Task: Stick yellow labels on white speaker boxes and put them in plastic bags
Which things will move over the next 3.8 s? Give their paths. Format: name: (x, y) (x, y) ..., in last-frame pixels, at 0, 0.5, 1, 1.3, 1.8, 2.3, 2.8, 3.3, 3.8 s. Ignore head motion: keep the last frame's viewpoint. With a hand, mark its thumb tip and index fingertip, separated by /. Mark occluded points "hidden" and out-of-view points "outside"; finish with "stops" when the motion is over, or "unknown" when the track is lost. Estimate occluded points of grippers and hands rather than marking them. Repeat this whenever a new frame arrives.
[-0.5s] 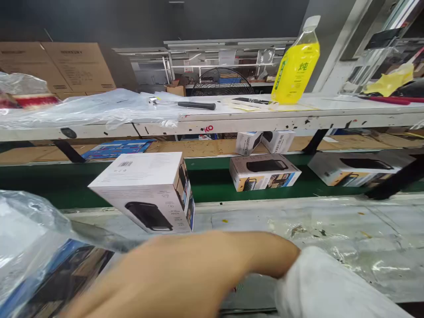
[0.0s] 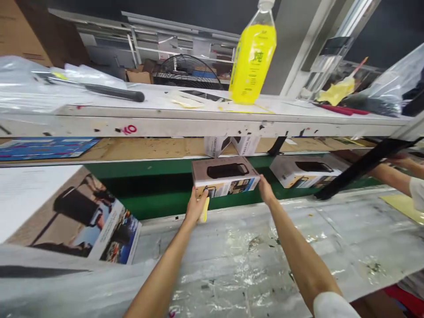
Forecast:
white speaker box: (225, 176) (222, 240) (223, 275) (242, 231) (240, 242) (245, 307) stops
yellow label sheet: (205, 209) (159, 217) (163, 278) outside outside hidden (282, 229) (265, 222) (134, 260)
left hand: (209, 189)/(200, 185) (182, 198)/(174, 187) (185, 236)/(182, 207) (180, 280)/(179, 225) (108, 280)/(139, 271) unknown
right hand: (258, 170)/(258, 169) (300, 292)/(285, 292) (234, 221)/(234, 199) (282, 273)/(277, 224) (259, 256)/(292, 216) outside (288, 263)/(296, 284) (277, 271)/(273, 306) (198, 237)/(200, 248)

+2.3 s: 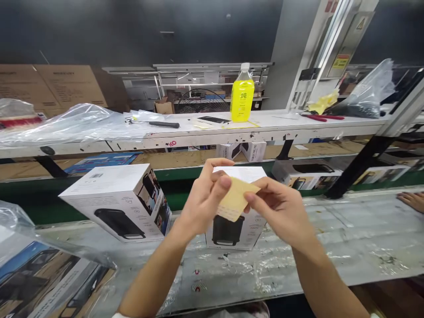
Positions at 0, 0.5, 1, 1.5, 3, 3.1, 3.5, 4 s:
yellow label sheet: (233, 197) (234, 165) (227, 162) (180, 203) (123, 112) (121, 113) (115, 116) (143, 63)
clear plastic bag: hidden hidden hidden hidden (59, 124) (65, 125) (84, 126) (3, 85)
black-handled hammer: (156, 123) (156, 123) (156, 123) (156, 123) (151, 122) (150, 120) (159, 113) (164, 123)
left hand: (234, 178)/(236, 171) (230, 176)/(222, 156) (225, 180)/(229, 170) (173, 203)/(172, 192) (126, 104)/(127, 105) unknown
right hand: (243, 192)/(246, 198) (239, 179)/(238, 179) (235, 181)/(230, 184) (210, 184)/(211, 189) (153, 128)/(157, 123) (154, 128)/(158, 122) (163, 124)/(168, 119) (158, 52)/(157, 98)

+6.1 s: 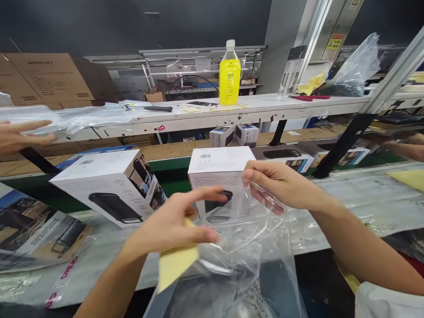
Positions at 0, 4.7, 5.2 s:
white speaker box: (285, 159) (237, 164) (215, 181)
yellow label sheet: (178, 261) (207, 173) (198, 183)
left hand: (208, 226)/(215, 197) (214, 161)/(214, 165) (207, 169)/(207, 169)
right hand: (244, 173)/(254, 189) (258, 181)/(256, 177) (224, 166)/(224, 166)

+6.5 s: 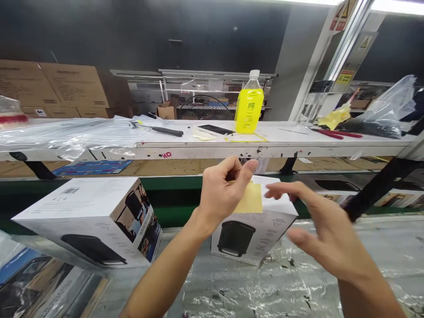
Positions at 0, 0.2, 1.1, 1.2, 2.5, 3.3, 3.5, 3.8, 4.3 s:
yellow label sheet: (249, 198) (251, 184) (244, 153) (247, 153) (177, 238) (107, 135) (92, 120) (96, 131) (72, 116)
clear plastic bag: hidden hidden hidden hidden hidden (39, 130) (82, 132) (80, 127) (55, 128)
black-handled hammer: (159, 129) (159, 129) (159, 129) (159, 129) (159, 129) (157, 125) (160, 128) (160, 120) (149, 130)
left hand: (257, 163)/(231, 185) (249, 157)/(248, 170) (244, 173)/(249, 165) (242, 171)/(245, 163) (192, 219)/(189, 235) (115, 124)/(110, 125) (94, 106)/(95, 110) (89, 109)/(93, 115) (61, 91)/(72, 99)
right hand: (278, 224)/(273, 197) (251, 185)/(257, 188) (252, 169)/(250, 170) (252, 169)/(250, 172) (219, 193)/(217, 186) (159, 134)/(165, 131) (160, 135)/(166, 132) (159, 131)/(166, 130) (153, 137)/(160, 136)

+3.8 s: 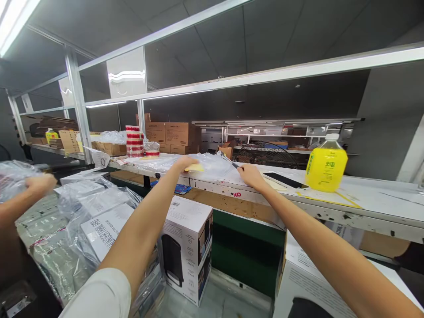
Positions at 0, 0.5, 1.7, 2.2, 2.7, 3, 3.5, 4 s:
yellow label sheet: (194, 167) (189, 158) hidden hidden hidden outside outside outside
clear plastic bag: (189, 164) (181, 165) (143, 274) outside hidden outside outside outside
black-handled hammer: (234, 164) (225, 171) hidden (233, 174) stops
left hand: (196, 155)/(195, 157) (191, 146)/(191, 150) unknown
right hand: (233, 173)/(238, 173) (229, 177)/(233, 177) outside/(281, 275) outside outside outside outside outside

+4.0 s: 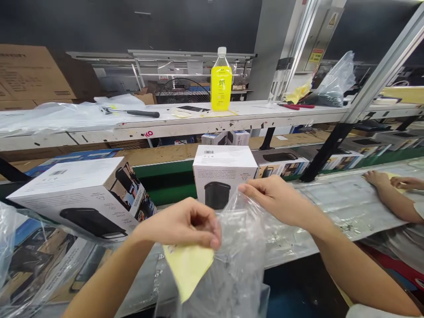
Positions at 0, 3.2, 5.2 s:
white speaker box: (224, 177) (226, 186) (64, 273)
yellow label sheet: (188, 267) (184, 203) outside
clear plastic bag: (229, 261) (236, 167) (61, 297)
left hand: (216, 247)/(210, 239) (196, 191)/(195, 189) outside
right hand: (239, 190)/(252, 205) (242, 211)/(242, 199) (114, 293)/(60, 286)

